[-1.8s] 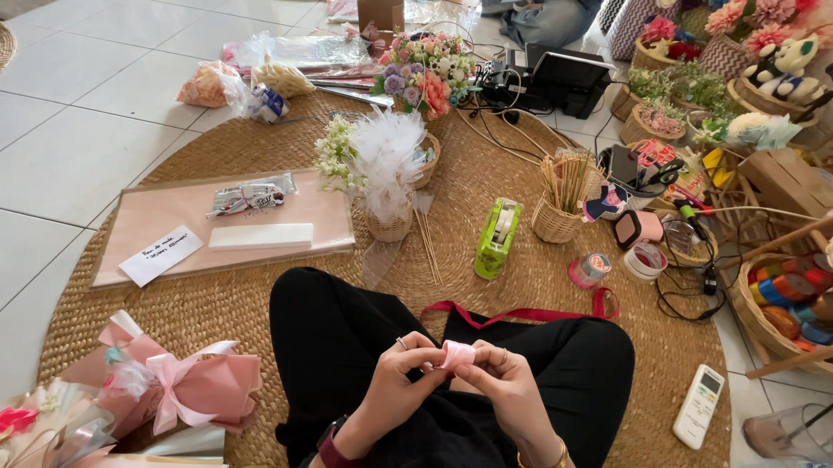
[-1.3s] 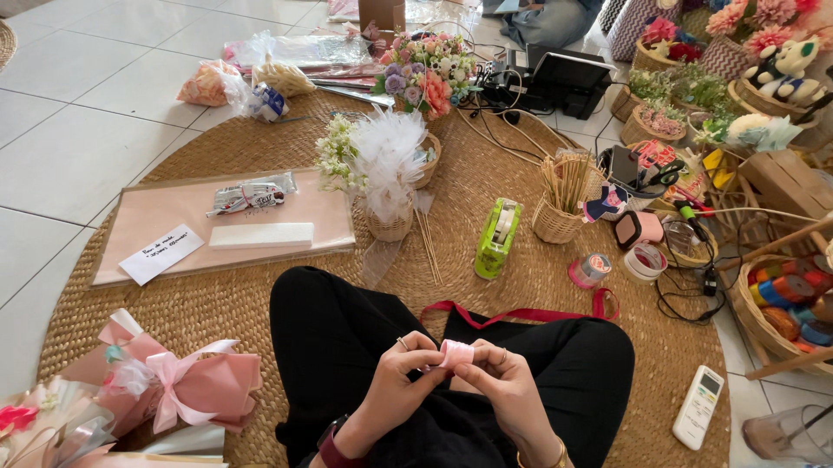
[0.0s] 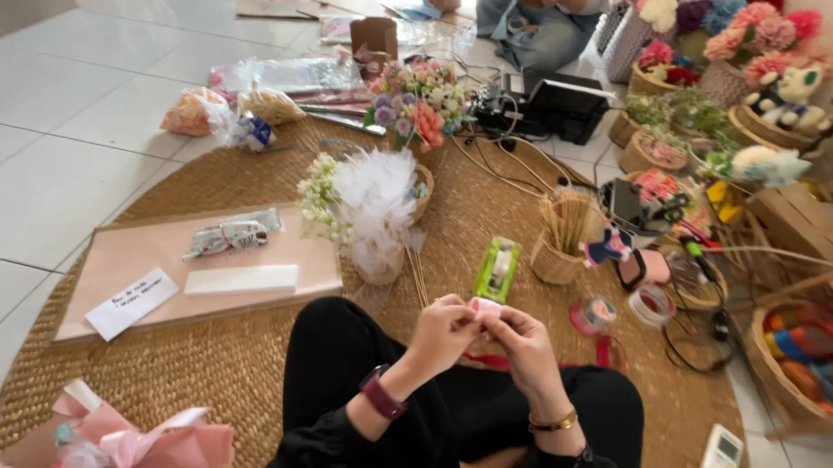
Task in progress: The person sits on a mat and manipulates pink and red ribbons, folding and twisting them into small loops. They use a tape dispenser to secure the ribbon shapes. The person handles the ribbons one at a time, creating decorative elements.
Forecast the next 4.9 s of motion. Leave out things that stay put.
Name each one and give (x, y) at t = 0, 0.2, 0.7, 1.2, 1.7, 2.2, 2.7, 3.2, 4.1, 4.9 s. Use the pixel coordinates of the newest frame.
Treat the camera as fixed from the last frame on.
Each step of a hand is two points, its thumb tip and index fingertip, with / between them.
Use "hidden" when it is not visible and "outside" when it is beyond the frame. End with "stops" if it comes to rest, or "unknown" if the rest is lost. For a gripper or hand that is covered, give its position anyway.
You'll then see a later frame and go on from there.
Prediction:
pink ribbon: (485, 309) (493, 287) (481, 302) (476, 308) (469, 305) (465, 333) (470, 333) (460, 323) (460, 319) (470, 319)
left hand: (481, 320)/(480, 322) (490, 292)/(489, 297) (474, 312)/(474, 312) (474, 317)/(473, 318) (465, 311)/(469, 315) (449, 316)/(469, 296) (469, 319)/(475, 310) (453, 312)/(468, 292) (442, 313)/(459, 303) (449, 315)/(449, 302)
right hand: (486, 319)/(479, 310) (496, 294)/(496, 292) (482, 311)/(479, 306) (478, 314)/(474, 312) (476, 311)/(475, 307) (473, 326)/(470, 325) (473, 325)/(469, 325) (465, 319)/(459, 320) (469, 320)/(467, 309) (474, 321)/(471, 320)

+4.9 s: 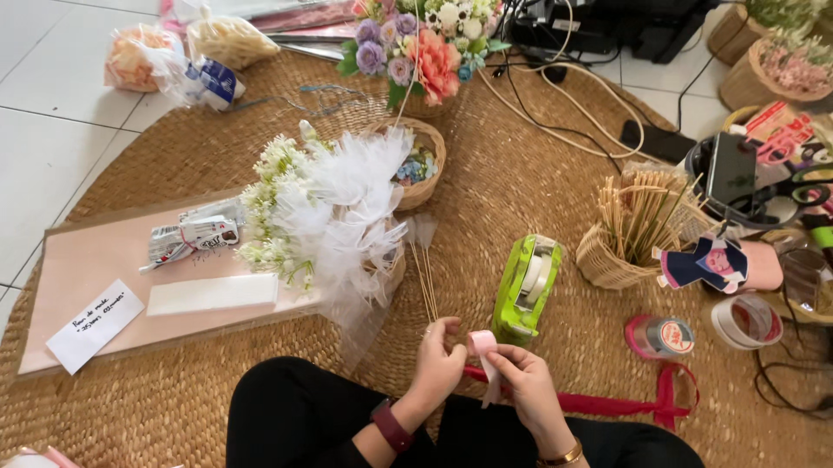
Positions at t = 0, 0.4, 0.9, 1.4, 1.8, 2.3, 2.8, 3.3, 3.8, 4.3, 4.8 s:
left hand: (457, 347)/(459, 324) (480, 347)/(482, 345) (483, 354)/(484, 353) (484, 360)/(488, 361) (485, 360)/(488, 358) (485, 362)/(487, 362) (482, 361)/(484, 356) (479, 362)/(482, 358) (477, 351)/(485, 351) (481, 354)/(483, 350) (470, 347)/(474, 344)
right hand: (489, 356)/(486, 351) (488, 356)/(485, 348) (489, 356)/(492, 356) (490, 356)/(484, 351) (491, 355)/(488, 352) (496, 356)/(492, 352) (500, 348)/(500, 347) (494, 353)/(495, 350) (491, 343)/(482, 336) (495, 346)/(487, 342) (544, 324)/(542, 325)

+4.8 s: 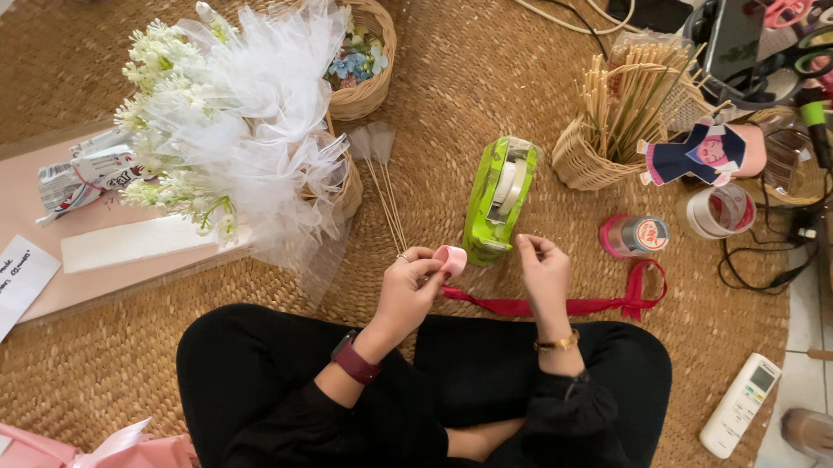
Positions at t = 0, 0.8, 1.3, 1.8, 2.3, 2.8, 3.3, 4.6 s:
pink ribbon: (450, 260) (442, 258) (446, 261) (446, 266) (450, 269) (445, 271) (445, 270) (437, 272)
right hand: (521, 238)/(519, 239) (509, 220)/(512, 219) (501, 248)/(505, 248) (497, 258)/(493, 250) (495, 246)/(495, 250) (491, 247)/(492, 248) (489, 248)/(490, 248) (486, 271)/(486, 260)

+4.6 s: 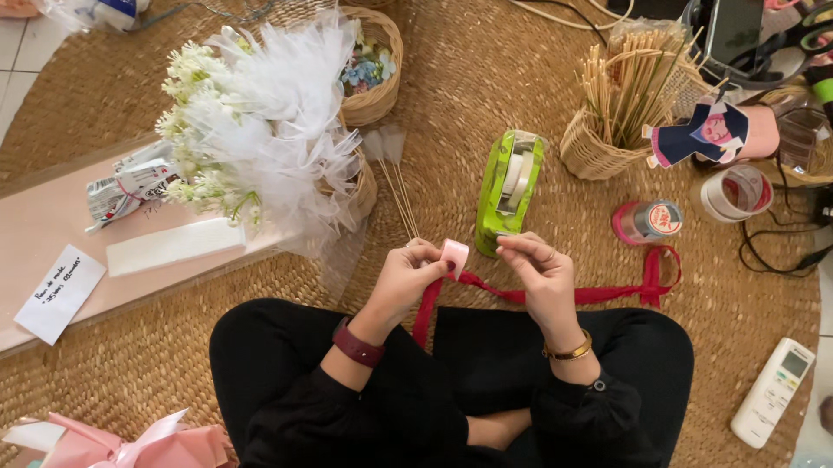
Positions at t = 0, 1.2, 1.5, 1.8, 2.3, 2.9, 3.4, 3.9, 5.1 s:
pink ribbon: (453, 257) (461, 271) (462, 271) (463, 273) (461, 269) (461, 263) (451, 255) (456, 252) (467, 260)
left hand: (448, 267)/(451, 258) (450, 283)/(455, 278) (451, 284)/(456, 279) (455, 286)/(460, 279) (460, 284)/(463, 277) (460, 264)/(462, 270) (447, 252)/(452, 257) (453, 260)/(458, 260) (446, 254)/(446, 247)
right hand: (498, 250)/(498, 240) (474, 278)/(480, 223) (473, 276)/(480, 222) (468, 275)/(478, 224) (464, 268)/(471, 229) (466, 270)/(485, 227) (465, 273)/(469, 265) (463, 265)/(465, 258) (475, 259)/(476, 256)

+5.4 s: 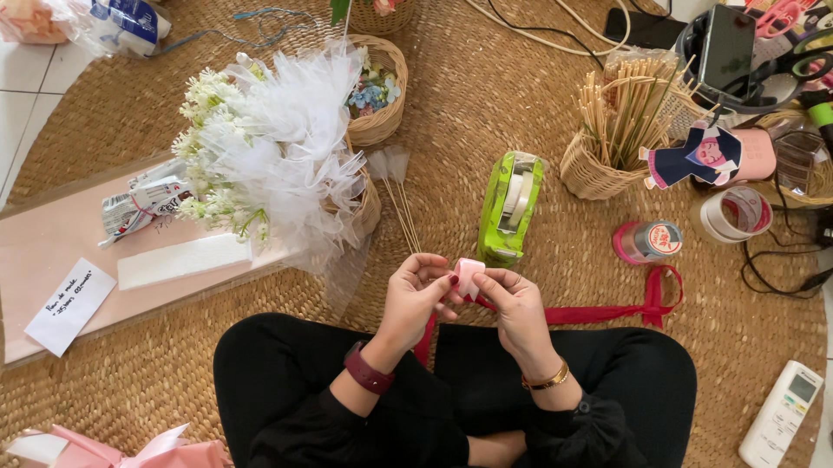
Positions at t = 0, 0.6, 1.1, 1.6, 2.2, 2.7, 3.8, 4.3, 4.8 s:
pink ribbon: (469, 277) (471, 275) (467, 274) (472, 269) (468, 272) (579, 243) (576, 257) stops
red ribbon: (565, 315) (565, 315) (565, 315) (565, 315) (565, 315) (565, 315) (533, 304) (491, 320) (460, 356)
left hand: (452, 277)/(445, 263) (455, 278)/(447, 266) (454, 280)/(437, 264) (450, 277)/(447, 270) (454, 282)/(456, 279) (439, 264)/(439, 250) (477, 275)/(481, 278) (436, 250)/(442, 251) (476, 306)/(462, 269)
right hand: (476, 276)/(478, 273) (474, 271)/(476, 271) (463, 279)/(468, 277) (476, 280)/(478, 275) (464, 279)/(469, 277) (570, 242)/(578, 252) (462, 297)/(467, 299) (475, 371)/(482, 362) (470, 282)/(465, 277)

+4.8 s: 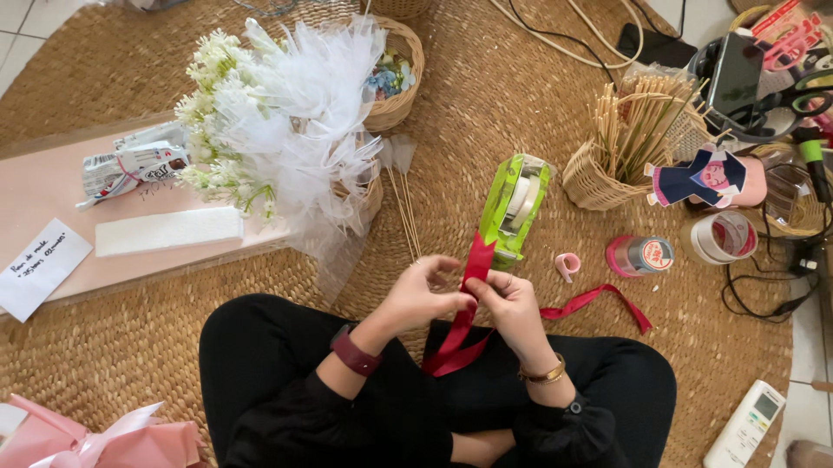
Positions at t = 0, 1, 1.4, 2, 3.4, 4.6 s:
red ribbon: (462, 355) (477, 356) (463, 357) (476, 358) (462, 325) (470, 326)
left hand: (471, 305)/(459, 267) (470, 284)/(463, 281) (458, 275)/(456, 275) (462, 287)/(473, 285) (454, 273)/(462, 280) (468, 288)/(467, 282)
right hand: (467, 280)/(463, 275) (468, 288)/(467, 298) (461, 291)/(452, 298) (487, 282)/(478, 290) (464, 281)/(462, 270) (473, 280)/(474, 279)

